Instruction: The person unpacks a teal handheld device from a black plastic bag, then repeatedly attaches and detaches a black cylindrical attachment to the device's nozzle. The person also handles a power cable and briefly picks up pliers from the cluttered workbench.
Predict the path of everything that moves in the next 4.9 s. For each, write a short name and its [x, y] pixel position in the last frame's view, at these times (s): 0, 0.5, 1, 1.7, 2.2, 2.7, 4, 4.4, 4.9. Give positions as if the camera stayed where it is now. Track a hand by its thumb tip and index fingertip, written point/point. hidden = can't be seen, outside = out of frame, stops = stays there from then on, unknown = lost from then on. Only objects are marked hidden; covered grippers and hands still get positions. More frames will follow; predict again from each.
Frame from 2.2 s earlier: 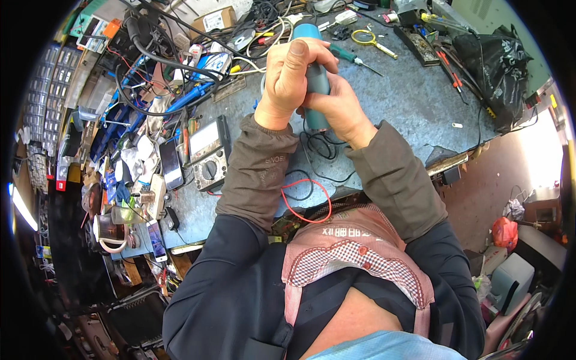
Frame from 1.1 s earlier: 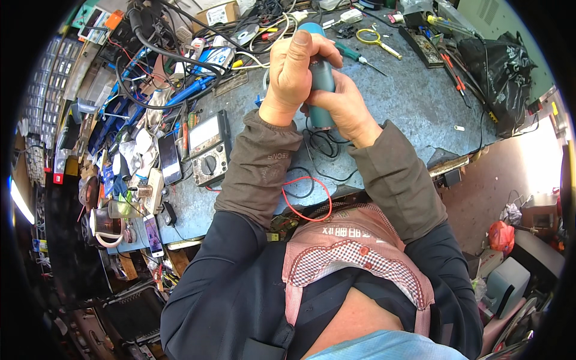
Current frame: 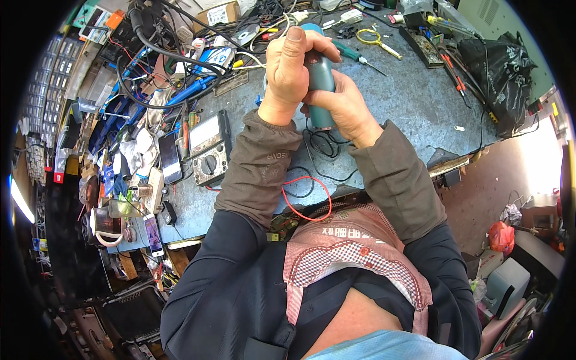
teal massage gun: [320, 76] [319, 76] [321, 73] [323, 72] [320, 63] [262, 70] [272, 67] [265, 63] [293, 97]
black ball-head attachment: hidden hidden hidden hidden hidden outside outside [286, 10] [340, 77]
thin black power cable: [324, 147] [324, 147] [324, 147] [324, 147] [324, 147] [328, 137] [322, 146] [293, 172] [293, 172]
left hand: [291, 30]/[332, 56] [298, 31]/[330, 42] [314, 56]/[332, 25] [318, 56]/[331, 19] [316, 38]/[315, 15] [254, 46]/[271, 18] [290, 47]/[269, 16] [279, 68]/[260, 35] [296, 112]/[305, 72]
right hand: [309, 96]/[304, 86] [308, 96]/[305, 84] [309, 95]/[304, 81] [311, 93]/[307, 80] [307, 94]/[310, 73] [298, 114]/[299, 80] [299, 112]/[303, 82] [297, 108]/[302, 76] [332, 93]/[321, 66]

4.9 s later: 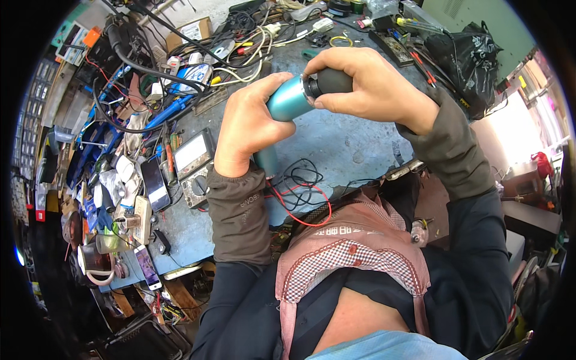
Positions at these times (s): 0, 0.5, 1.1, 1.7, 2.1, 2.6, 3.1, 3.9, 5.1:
teal massage gun: [284, 106] [295, 110] [292, 107] [297, 106] [300, 110] [308, 114] [277, 107] [276, 106] [271, 104]
black ball-head attachment: [331, 83] [353, 93] [352, 93] [356, 92] [359, 102] [367, 109] [382, 88] [356, 100] [350, 107]
left hand: [288, 120]/[293, 81] [295, 122]/[306, 85] [293, 122]/[302, 84] [292, 121]/[301, 82] [297, 125]/[309, 90] [303, 129]/[316, 91] [288, 116]/[289, 81] [289, 123]/[288, 80] [288, 120]/[282, 76]
right hand: [324, 99]/[312, 73] [347, 100]/[330, 83] [348, 101]/[333, 78] [347, 108]/[339, 83] [359, 110]/[344, 90] [365, 112]/[361, 103] [371, 103]/[373, 74] [346, 112]/[349, 94] [342, 118]/[345, 100]

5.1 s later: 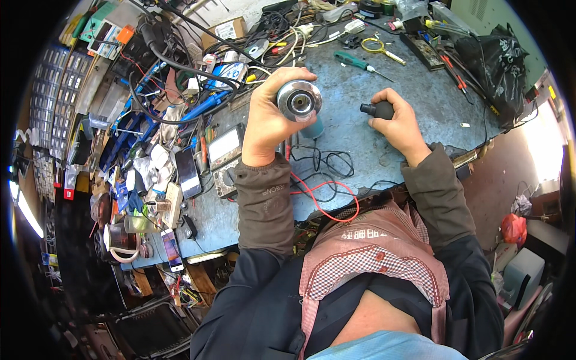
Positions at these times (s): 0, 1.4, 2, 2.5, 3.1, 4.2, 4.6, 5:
teal massage gun: [301, 104] [295, 104] [346, 100] [346, 94] [306, 96] [291, 103] [292, 108] [299, 109]
black ball-head attachment: [380, 110] [385, 108] [369, 121] [369, 121] [369, 118] [375, 114] [375, 115] [378, 110]
thin black power cable: [328, 164] [355, 126] [413, 105] [409, 108] [368, 169] [348, 182] [344, 196] [357, 197]
left hand: [317, 120]/[312, 78] [282, 71]/[280, 76] [325, 73]/[326, 83] [317, 72]/[325, 83] [284, 72]/[314, 67] [261, 96]/[314, 74] [260, 98]/[316, 78] [269, 97]/[322, 98]
right hand: [372, 121]/[375, 103] [376, 112]/[379, 91] [382, 102]/[380, 92] [383, 101]/[382, 91] [364, 128]/[360, 109] [370, 125]/[366, 108] [370, 125]/[366, 107] [367, 119]/[369, 96]

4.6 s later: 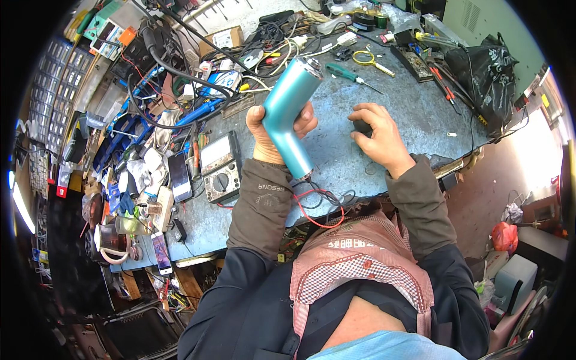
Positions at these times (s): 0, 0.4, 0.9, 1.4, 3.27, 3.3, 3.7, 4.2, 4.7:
teal massage gun: [282, 117] [288, 118] [316, 123] [333, 106] [313, 94] [313, 94] [316, 92] [325, 87] [369, 104]
black ball-head attachment: [363, 126] [366, 121] [363, 122] [360, 123] [346, 120] [346, 120] [345, 120] [359, 126] [359, 126]
thin black power cable: [326, 200] [334, 203] [332, 215] [351, 200] [356, 179] [356, 179] [354, 177] [339, 176] [348, 173]
left hand: [252, 107]/[306, 89] [260, 106]/[311, 108] [306, 97]/[337, 113] [317, 104]/[335, 116] [336, 112]/[302, 93] [337, 112]/[302, 93] [339, 116]/[302, 94] [341, 124]/[311, 90] [350, 140]/[348, 112]
right hand: [357, 135]/[353, 118] [354, 129]/[357, 108] [347, 123]/[357, 85] [362, 99]/[368, 83] [355, 135]/[354, 107] [355, 135]/[354, 107] [355, 135]/[354, 107] [381, 101]/[375, 92] [379, 112]/[367, 97]

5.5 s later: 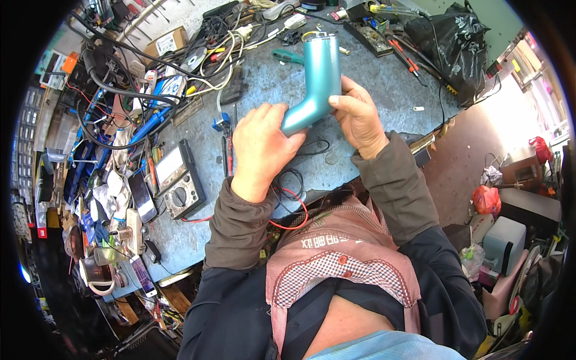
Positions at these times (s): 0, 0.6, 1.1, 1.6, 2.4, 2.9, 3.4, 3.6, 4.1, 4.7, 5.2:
teal massage gun: [320, 90] [319, 89] [318, 89] [318, 89] [329, 93] [342, 88] [342, 89] [341, 89] [316, 102] [231, 76] [238, 75]
thin black power cable: [295, 173] [295, 173] [295, 173] [295, 173] [289, 175] [289, 171] [290, 171] [290, 170] [311, 193] [302, 166] [302, 166]
left hand: [296, 131]/[287, 112] [295, 131]/[286, 111] [296, 130]/[285, 111] [296, 130]/[285, 111] [295, 136]/[277, 94] [290, 133]/[291, 99] [281, 115]/[291, 101] [277, 109]/[291, 102] [313, 140]/[313, 116] [264, 114]/[249, 84] [269, 111]/[253, 88]
right hand: [333, 98]/[318, 77] [332, 99]/[318, 78] [329, 98]/[317, 77] [329, 98]/[318, 77] [342, 81]/[331, 77] [358, 72]/[342, 74] [359, 72]/[343, 73] [357, 71]/[342, 75] [330, 82]/[322, 90] [244, 69]/[234, 52] [254, 82]/[243, 53]

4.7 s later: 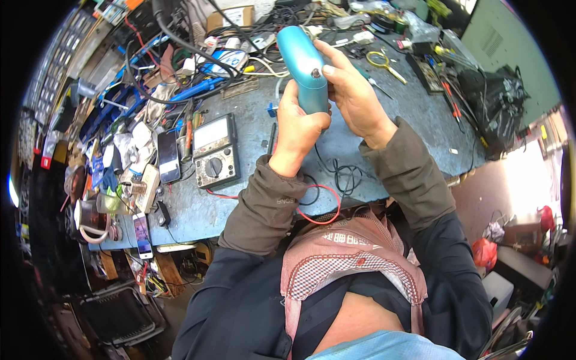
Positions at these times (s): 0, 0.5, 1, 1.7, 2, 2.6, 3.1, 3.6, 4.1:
right hand: [328, 69]/[315, 50] [331, 84]/[323, 53] stops

